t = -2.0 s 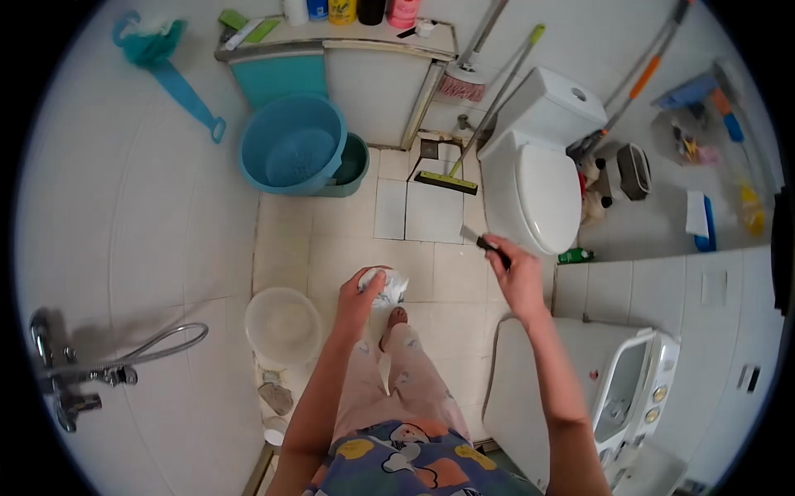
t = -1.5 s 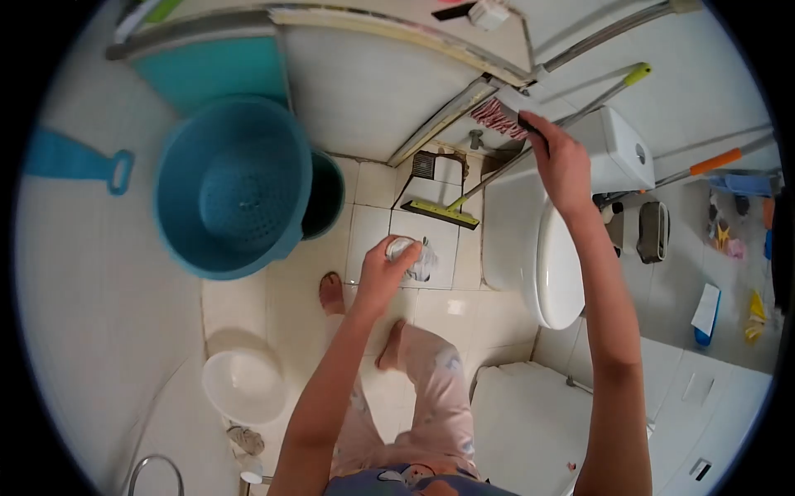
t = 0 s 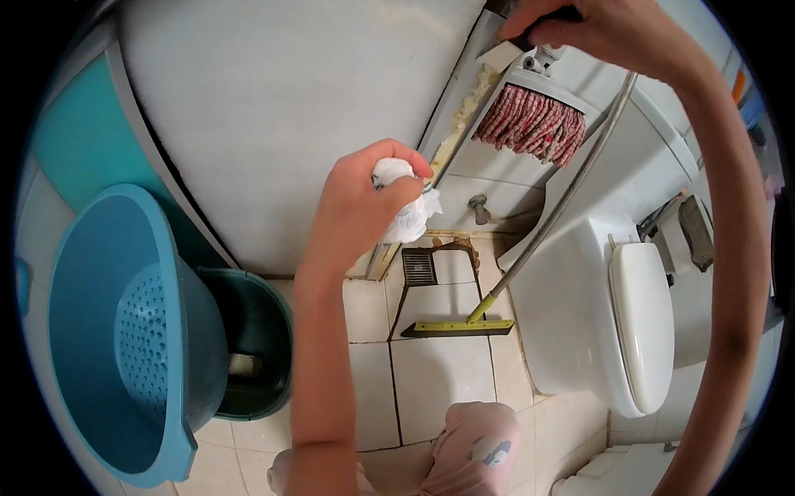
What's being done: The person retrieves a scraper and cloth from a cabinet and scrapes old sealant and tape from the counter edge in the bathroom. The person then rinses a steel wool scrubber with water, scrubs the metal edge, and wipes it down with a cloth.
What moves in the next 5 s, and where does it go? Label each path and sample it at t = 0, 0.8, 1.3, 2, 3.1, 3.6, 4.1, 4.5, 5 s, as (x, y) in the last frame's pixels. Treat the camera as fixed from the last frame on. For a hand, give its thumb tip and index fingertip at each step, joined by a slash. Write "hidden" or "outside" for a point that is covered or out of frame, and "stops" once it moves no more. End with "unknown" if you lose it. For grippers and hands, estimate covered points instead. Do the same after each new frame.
black-handled metal scraper: (522, 41) (484, 85) (475, 105) (451, 149) (453, 147) (428, 184) (426, 191) (432, 196) (424, 193)
crumpled white cloth: (405, 205) (393, 194) (380, 191) (400, 174) (387, 172) (382, 173) (384, 218) (408, 238) (408, 259)
ragged whitish sealant scrap: (467, 112) (467, 112) (461, 119) (437, 161) (442, 159) (437, 193) (431, 198) (433, 221) (429, 251)
left hand: (417, 184)/(422, 179) (414, 175)/(412, 169) (394, 172)/(395, 165) (412, 176)/(411, 163) (401, 177)/(399, 161) (395, 177)/(391, 163) (401, 209)/(391, 203) (422, 204)/(420, 215) (410, 230)/(410, 232)
right hand: (533, 41)/(506, 34) (505, 72)/(487, 70) (502, 88)/(488, 88) (487, 128)/(467, 133) (481, 134)/(465, 128) (451, 176)/(437, 178) (452, 186)/(443, 184) (461, 187)/(443, 186) (456, 182)/(432, 179)

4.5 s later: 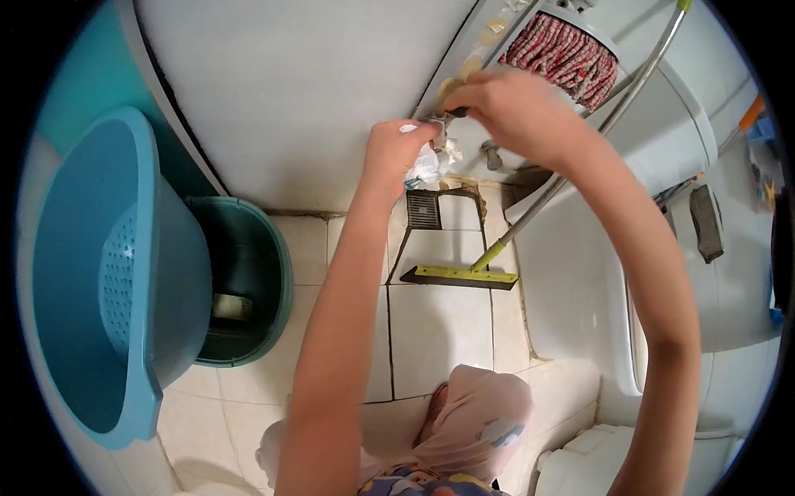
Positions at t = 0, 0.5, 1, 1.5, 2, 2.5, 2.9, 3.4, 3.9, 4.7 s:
black-handled metal scraper: (455, 113) (445, 109) (442, 105) (464, 183) (470, 226) (453, 233) (419, 268) (437, 262) (486, 181) (467, 84)
crumpled white cloth: (422, 161) (420, 187) (412, 195) (424, 170) (435, 165) (316, 330) (272, 397) hidden hidden (402, 187)
ragged whitish sealant scrap: (450, 149) (441, 183) (443, 192) (442, 150) (455, 131) hidden hidden hidden hidden hidden
left hand: (441, 125)/(436, 138) (424, 154)/(423, 158) (416, 163)/(412, 166) (417, 132)/(411, 141) (435, 127)/(429, 136) (371, 288)/(361, 285) (273, 374)/(267, 369) (330, 346)/(339, 330) (306, 318)/(308, 308) (386, 84)/(388, 75)
right hand: (488, 106)/(468, 104) (483, 100)/(456, 95) (490, 105)/(455, 92) (483, 192)/(471, 178) (485, 233)/(477, 220) (467, 244)/(460, 230) (431, 274)/(423, 264) (448, 268)/(440, 270) (494, 208)/(490, 178) (449, 104)/(486, 76)

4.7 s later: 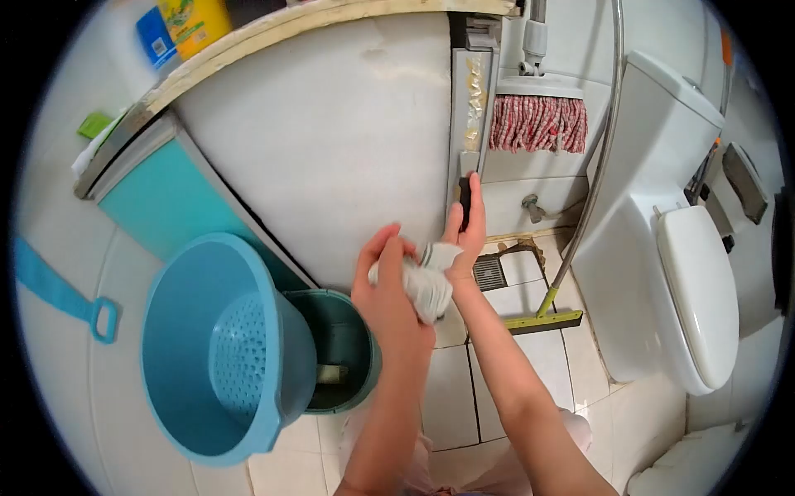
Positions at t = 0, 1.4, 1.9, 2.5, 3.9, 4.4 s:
black-handled metal scraper: (466, 185) (473, 118) (476, 142) (478, 128) (475, 160) (492, 224)
crumpled white cloth: (422, 284) (427, 271) (438, 269) (424, 264) (419, 259) (434, 257)
left hand: (398, 230)/(400, 220) (419, 228)/(421, 218) (429, 226)/(429, 219) (413, 219)/(417, 213) (424, 223)/(406, 204) (445, 230)/(442, 218)
right hand: (459, 203)/(476, 174) (475, 147)/(483, 105) (475, 173)/(482, 130) (482, 149)/(486, 108) (498, 188)/(478, 149) (525, 232)/(493, 205)

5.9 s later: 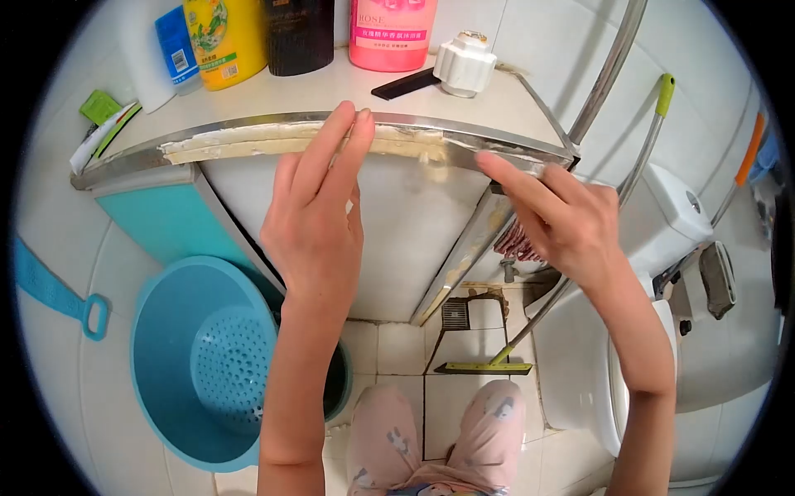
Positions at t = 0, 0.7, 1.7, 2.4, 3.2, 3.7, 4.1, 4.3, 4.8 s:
black-handled metal scraper: (477, 161) (478, 155) (549, 199) (579, 195) (516, 161) (557, 187) (523, 171) (461, 156) (495, 173)
crumpled white cloth: (350, 206) (361, 201) (355, 207) (366, 210) (370, 216) (369, 218) (375, 218) (362, 218) (302, 223)
left hand: (336, 175)/(369, 119) (352, 175)/(375, 119) (346, 181)/(369, 116) (349, 184)/(376, 111) (348, 199)/(378, 118) (344, 202)/(372, 120) (349, 204)/(372, 123) (343, 205)/(366, 130) (295, 216)/(238, 163)
right hand: (532, 185)/(490, 154) (516, 200)/(492, 158) (587, 229)/(572, 203) (596, 218)/(588, 188) (552, 203)/(536, 162) (582, 223)/(570, 188) (549, 209)/(530, 172) (514, 210)/(476, 161) (521, 202)/(494, 153)

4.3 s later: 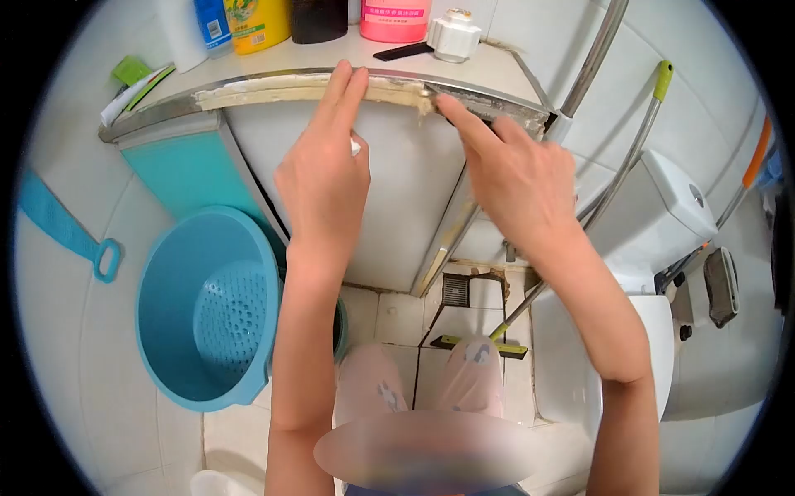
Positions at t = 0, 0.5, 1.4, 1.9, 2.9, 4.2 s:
black-handled metal scraper: (441, 102) (469, 114) (426, 101) (400, 100) (280, 102) (214, 92)
crumpled white cloth: (355, 148) (308, 156) (303, 111) (287, 120) (257, 170) (203, 173)
long yellowed sealant tape strip: (306, 89) (306, 89) (292, 84) (325, 85) (274, 90) (228, 102)
left hand: (342, 138)/(362, 77) (302, 151)/(260, 105) (312, 85)/(301, 97) (296, 82)/(287, 97) (245, 106)/(247, 101) (183, 130)/(186, 116)
right hand: (490, 152)/(452, 105) (495, 142)/(465, 96) (461, 135)/(425, 92) (434, 139)/(398, 90) (305, 115)/(274, 89) (235, 115)/(223, 85)

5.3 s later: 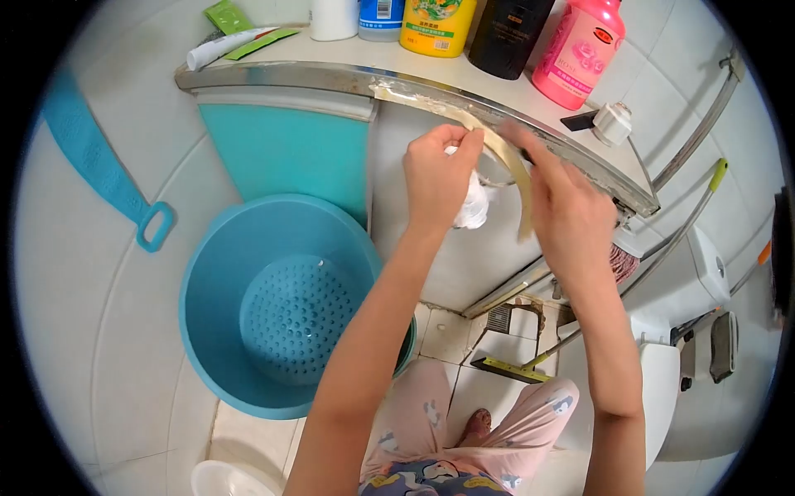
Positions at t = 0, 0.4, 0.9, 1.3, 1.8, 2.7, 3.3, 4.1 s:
black-handled metal scraper: (518, 144) (476, 125) (439, 118) (383, 103) (379, 112) (477, 323) (453, 378) (476, 356)
crumpled white cloth: (470, 198) (373, 181) (395, 152) (384, 150) (381, 158) (444, 323) hidden hidden
long yellowed sealant tape strip: (489, 139) (410, 139) (415, 118) (369, 93) (367, 109) (460, 334) (383, 406) (368, 424)
left hand: (481, 134)/(477, 142) (369, 117)/(372, 126) (381, 90)/(375, 95) (367, 90)/(354, 90) (370, 106)/(358, 102) (456, 321)/(448, 314) (375, 408)/(371, 401) (356, 428)/(358, 418)
right hand: (534, 181)/(523, 131) (493, 172)/(485, 120) (454, 135)/(440, 106) (413, 134)/(399, 88) (404, 147)/(390, 102) (479, 330)/(477, 312) (448, 385)/(450, 382) (470, 359)/(473, 361)

